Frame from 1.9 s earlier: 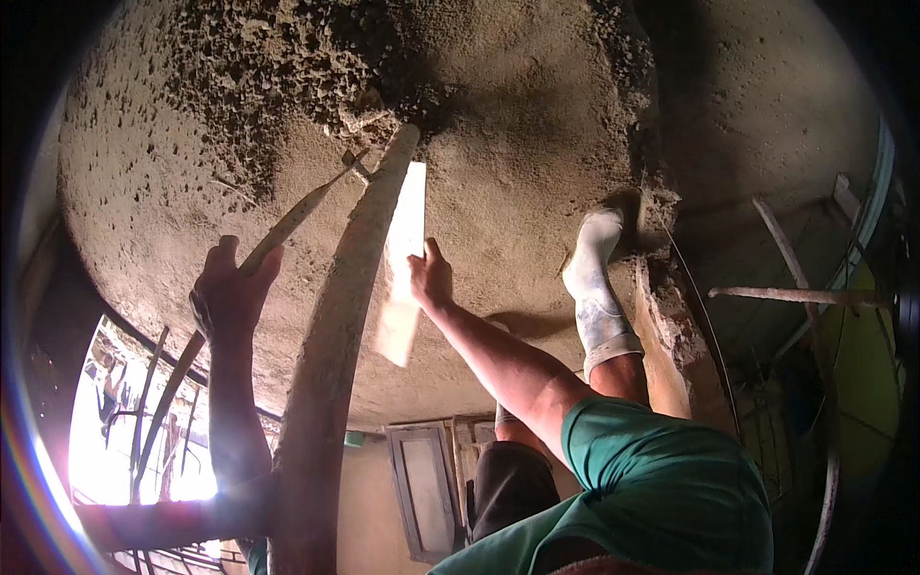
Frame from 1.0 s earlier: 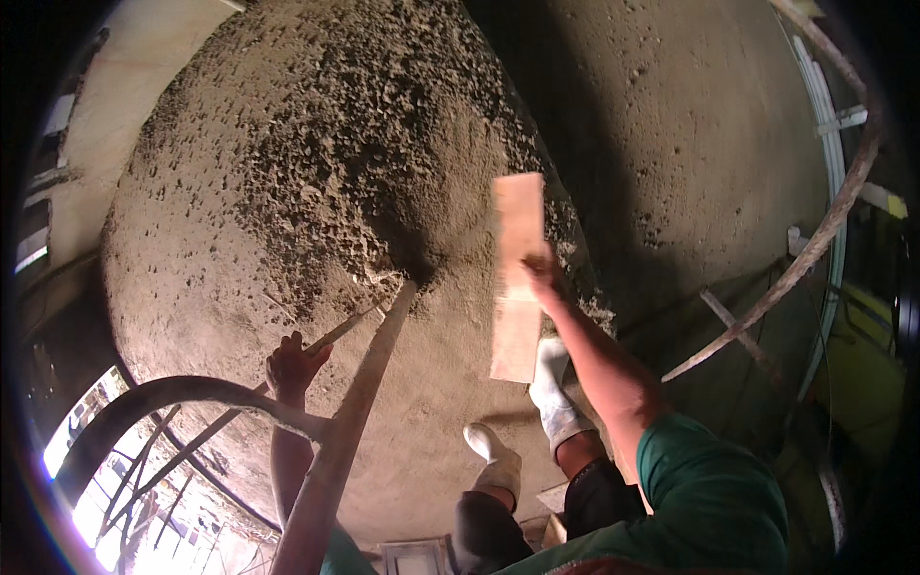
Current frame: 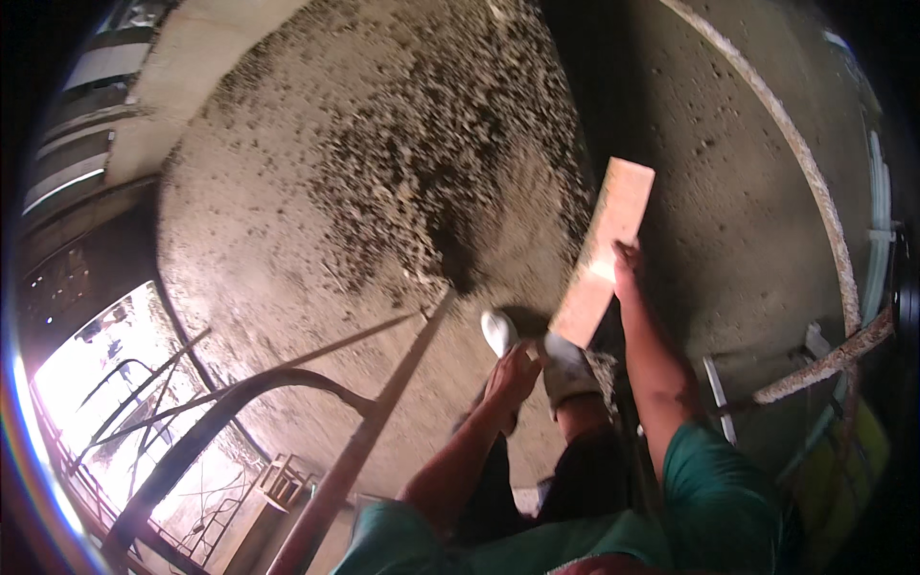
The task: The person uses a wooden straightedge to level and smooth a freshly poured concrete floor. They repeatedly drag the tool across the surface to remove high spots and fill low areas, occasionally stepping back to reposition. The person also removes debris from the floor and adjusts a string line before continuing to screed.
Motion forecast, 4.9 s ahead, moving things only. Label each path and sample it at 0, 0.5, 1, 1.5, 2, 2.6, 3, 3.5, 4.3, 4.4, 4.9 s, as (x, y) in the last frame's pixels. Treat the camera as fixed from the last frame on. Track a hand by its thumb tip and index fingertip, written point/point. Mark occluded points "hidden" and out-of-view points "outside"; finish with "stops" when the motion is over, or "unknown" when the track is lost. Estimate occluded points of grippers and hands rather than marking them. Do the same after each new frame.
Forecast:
flat wooden straightedge board: (604, 254) (606, 201) (549, 169) (573, 152) (487, 164) (479, 137) (548, 147) (550, 152) (456, 166) (437, 173) (478, 154)
left hand: (559, 355)/(548, 337) (614, 344)/(606, 326) (607, 350)/(607, 332) (612, 333)/(608, 318) (613, 340)/(609, 322) (616, 315)/(613, 298) (618, 308)/(615, 287) (609, 306)/(608, 285) (600, 315)/(598, 296) (598, 317)/(596, 298) (603, 307)/(596, 289)
right hand: (612, 242)/(622, 237) (614, 181)/(627, 181) (551, 156)/(562, 152) (575, 135)/(588, 131) (483, 158)/(491, 144) (476, 130)/(477, 118) (547, 135)/(555, 131) (548, 139)/(553, 139) (451, 162)/(457, 158) (438, 165)/(446, 156) (462, 140)/(478, 131)

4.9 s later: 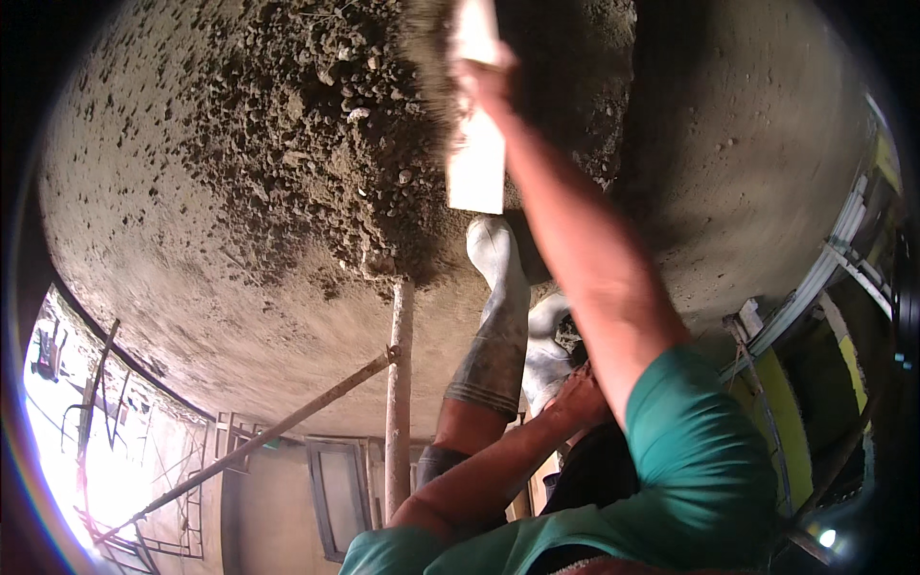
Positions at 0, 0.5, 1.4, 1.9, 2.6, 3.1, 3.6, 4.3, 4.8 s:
flat wooden straightedge board: (477, 89) (562, 132) (692, 100) (603, 74) outside outside outside (498, 15) (697, 120)
left hand: (632, 389)/(624, 354) (632, 396)/(626, 358) (624, 324)/(623, 306) (646, 284)/(633, 263) (667, 248)/(653, 223) (689, 277)/(678, 239) (733, 250)/(711, 201) (595, 265)/(564, 231) (480, 453)/(454, 434)
right hand: (458, 65)/(483, 51) (567, 123)/(572, 109) (702, 83)/(715, 79) (608, 49)/(632, 53) outside outside outside (516, 12)/outside (703, 104)/(691, 62)

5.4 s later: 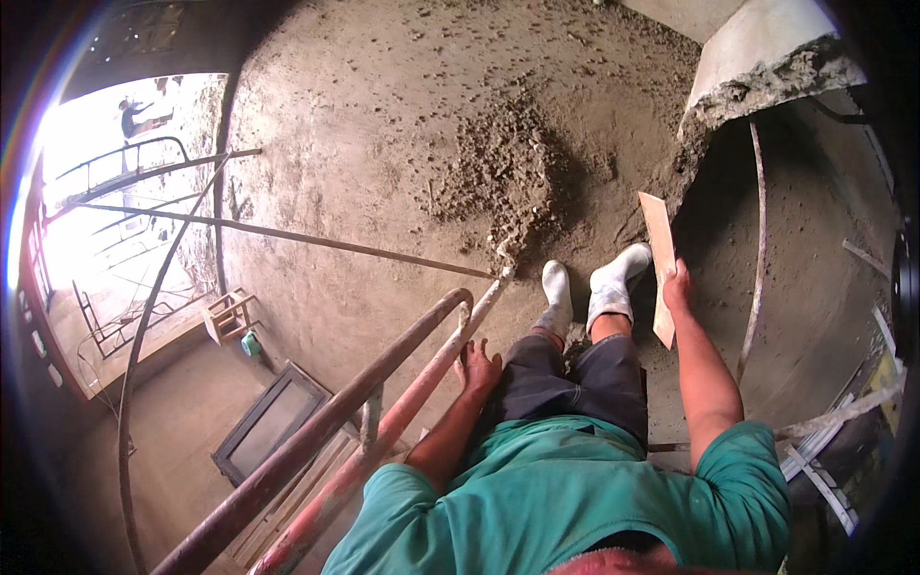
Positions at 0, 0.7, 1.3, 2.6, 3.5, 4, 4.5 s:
flat wooden straightedge board: (663, 270) (672, 281) (545, 339) (360, 436) (293, 413) (291, 404) (244, 377)
left hand: (498, 358)/(482, 342) (456, 379)/(429, 368) (419, 425)/(404, 401) (373, 457)/(378, 455) (299, 430)/(305, 431) (291, 416)/(298, 420) (245, 389)/(249, 392)
right hand: (669, 270)/(677, 258) (680, 284)/(686, 286) (550, 340)/(549, 336) (394, 323)/(396, 313) (300, 292)/(306, 287) (216, 285)/(217, 279) (239, 290)/(242, 287)

